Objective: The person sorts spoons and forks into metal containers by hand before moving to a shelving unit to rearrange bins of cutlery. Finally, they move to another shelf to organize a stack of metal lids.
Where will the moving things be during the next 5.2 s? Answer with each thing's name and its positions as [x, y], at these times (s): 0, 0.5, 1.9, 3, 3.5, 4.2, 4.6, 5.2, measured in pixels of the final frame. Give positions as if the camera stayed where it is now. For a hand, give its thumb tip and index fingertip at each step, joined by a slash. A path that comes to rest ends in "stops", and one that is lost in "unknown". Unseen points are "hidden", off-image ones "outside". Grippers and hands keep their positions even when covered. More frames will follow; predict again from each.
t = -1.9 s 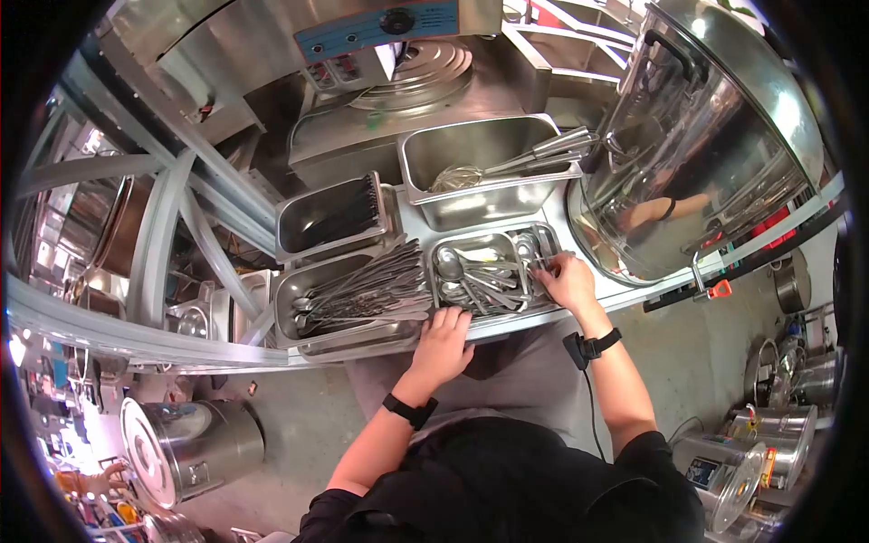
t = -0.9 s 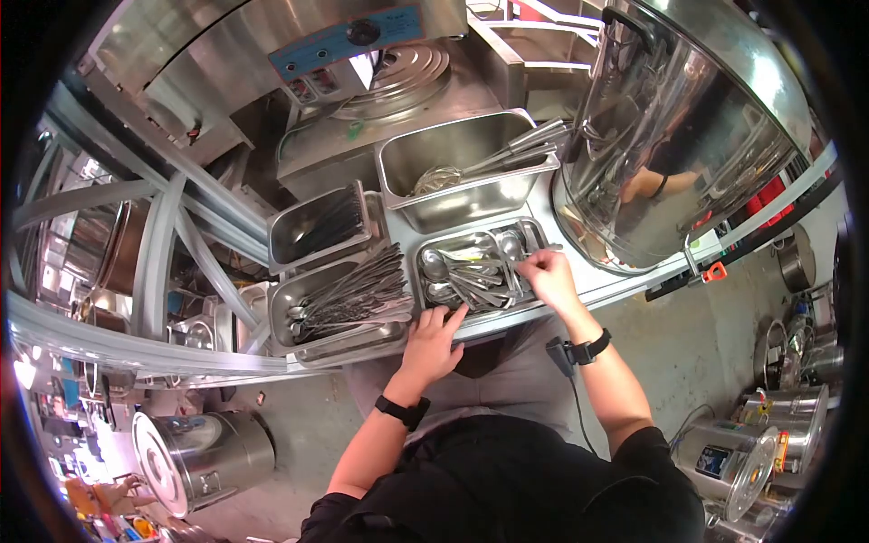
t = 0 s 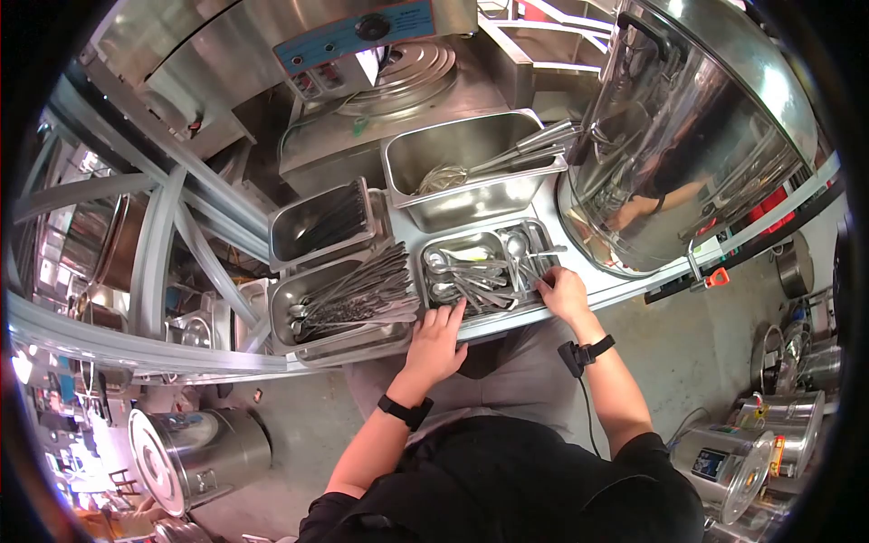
right hand: [537, 285]/[546, 282] [561, 258]/[564, 257] [545, 275]/[551, 275] [498, 287]/[509, 275] [508, 302]/[518, 295] [524, 287]/[534, 285] [526, 286]/[537, 285] [502, 276]/[507, 273]

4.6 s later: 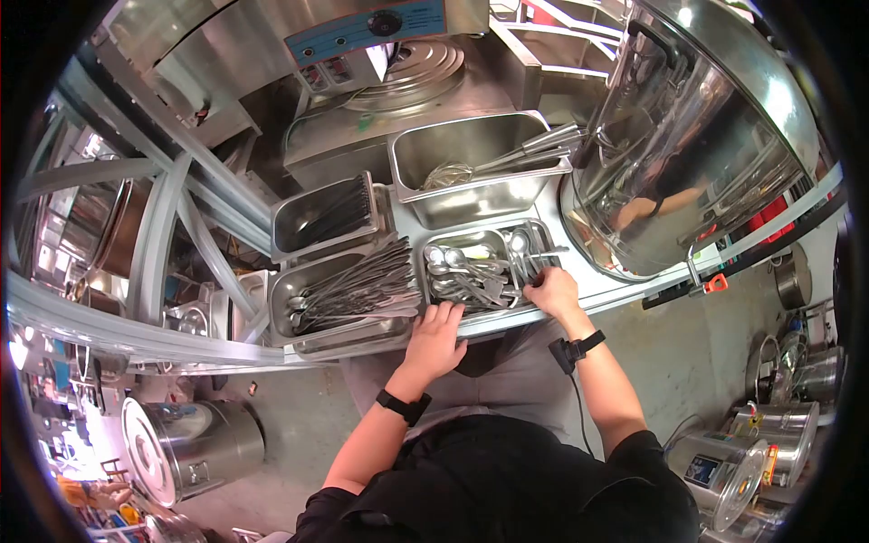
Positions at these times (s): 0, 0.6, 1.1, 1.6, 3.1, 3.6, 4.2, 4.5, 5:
slim steel spoon: [547, 252] [547, 252] [547, 252] [547, 252] [547, 252] [547, 252] [547, 252] [547, 252] [516, 289]
left hand: [462, 341]/[461, 306] [462, 341]/[461, 307] [462, 342]/[464, 308] [463, 328]/[460, 316] stops
right hand: [527, 286]/[538, 286] [504, 274]/[508, 272] [527, 282]/[539, 283] [522, 272]/[530, 274] [508, 269]/[510, 263] [539, 278]/[546, 278] [504, 278]/[505, 274] [540, 276]/[548, 273] [537, 278]/[542, 277]

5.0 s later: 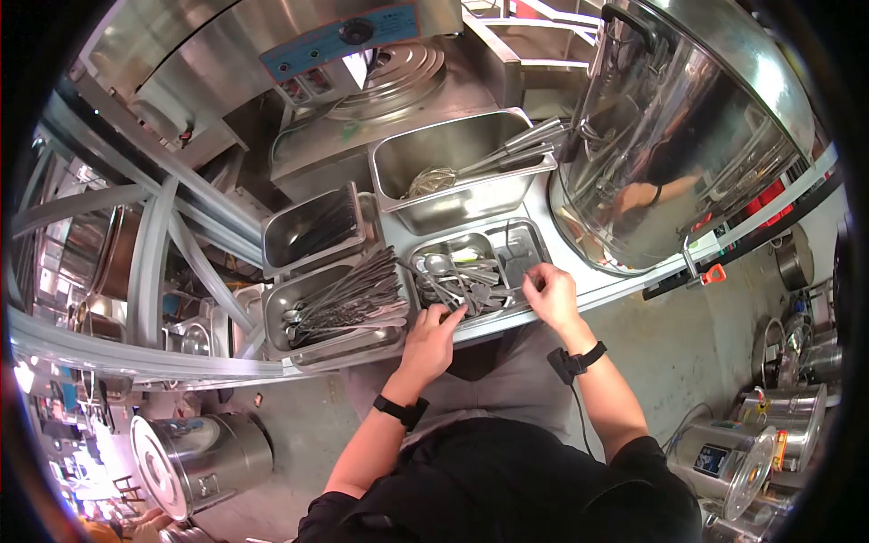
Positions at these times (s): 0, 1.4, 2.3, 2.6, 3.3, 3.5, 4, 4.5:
long thin steel spoon: hidden hidden hidden hidden hidden hidden [516, 277] [506, 232]
small steel utensil: hidden [552, 267] [518, 256] [471, 262] hidden hidden hidden hidden
right hand: [527, 279]/[533, 278] [513, 281]/[519, 277] [532, 272]/[534, 268] [483, 269]/[486, 260] [532, 286]/[536, 280] [511, 301]/[519, 291] [527, 289]/[534, 285] [533, 255]/[539, 255]

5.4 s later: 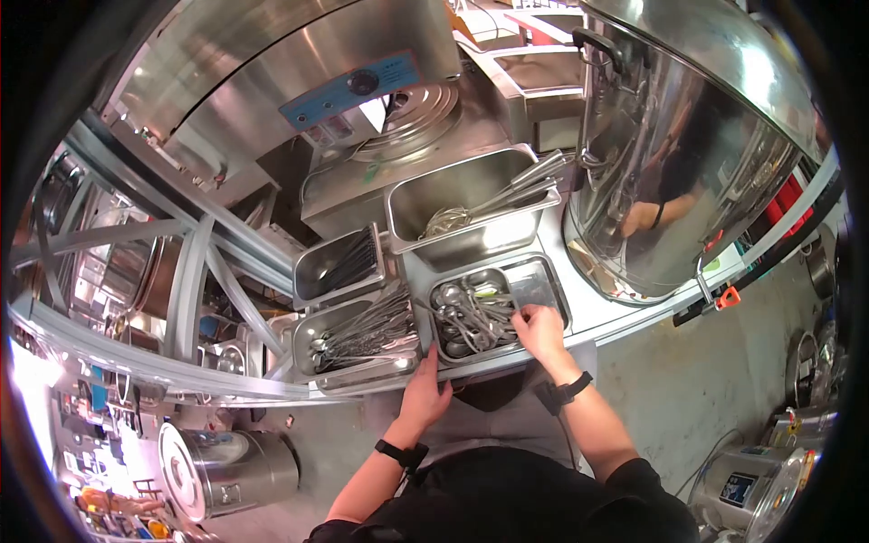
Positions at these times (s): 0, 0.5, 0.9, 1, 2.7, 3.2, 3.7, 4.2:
small square steel pan of spoons: [475, 314] [505, 305] stops
left hand: [448, 383]/[431, 344] [454, 381]/[462, 340] [456, 375]/[469, 341] [457, 372]/[468, 337] [293, 486]/[311, 462] outside unknown
right hand: [514, 313]/[520, 318] [544, 303]/[549, 309] [550, 297]/[555, 303] [549, 297]/[556, 302] [442, 421]/[474, 406] outside unknown

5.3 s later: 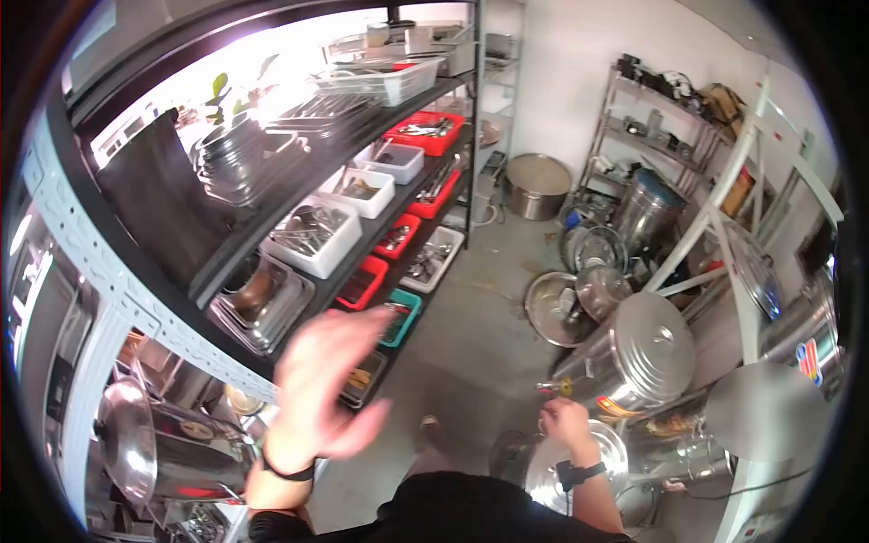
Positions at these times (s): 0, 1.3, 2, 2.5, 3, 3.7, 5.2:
left hand: [367, 380]/[346, 319] [339, 252]/[327, 253] [339, 249]/[329, 252] [340, 249]/[327, 250] [338, 254]/[329, 252] [341, 246]/[330, 250] [341, 245]/[329, 250]
right hand: [542, 413]/[546, 409] [375, 209]/[377, 200] stops

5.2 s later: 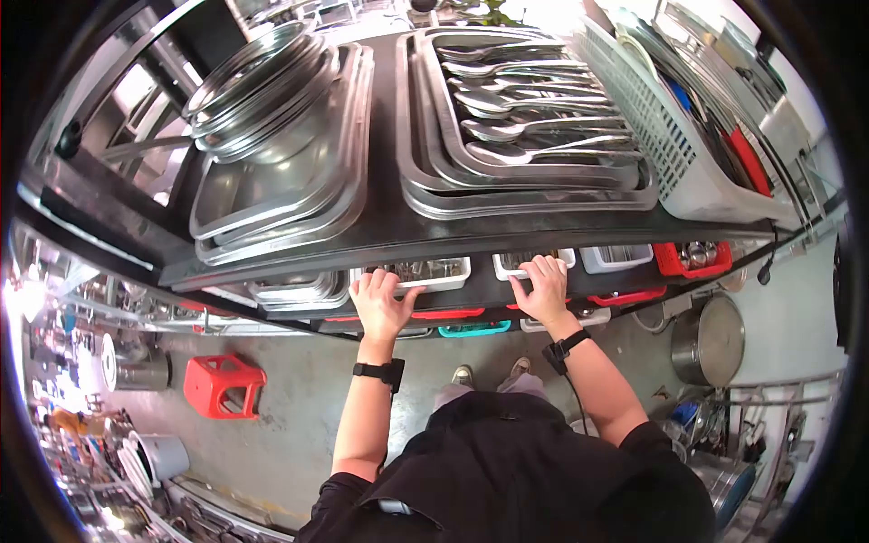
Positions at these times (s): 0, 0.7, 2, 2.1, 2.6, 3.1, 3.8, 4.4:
white plastic bin of silver and gold cutlery: [534, 262] [534, 262] [534, 262] [534, 262] [533, 249] [546, 276] [536, 257] [533, 251]
left hand: [422, 288]/[398, 286] [511, 305]/[515, 283] [538, 278]/[540, 266] [547, 277]/[544, 266] [547, 277]/[539, 275] [557, 323]/[551, 324] [549, 285]/[542, 287] [548, 279]/[542, 276]
right hand: [512, 278]/[523, 270] [620, 269]/[633, 252] [614, 270]/[629, 267] stops

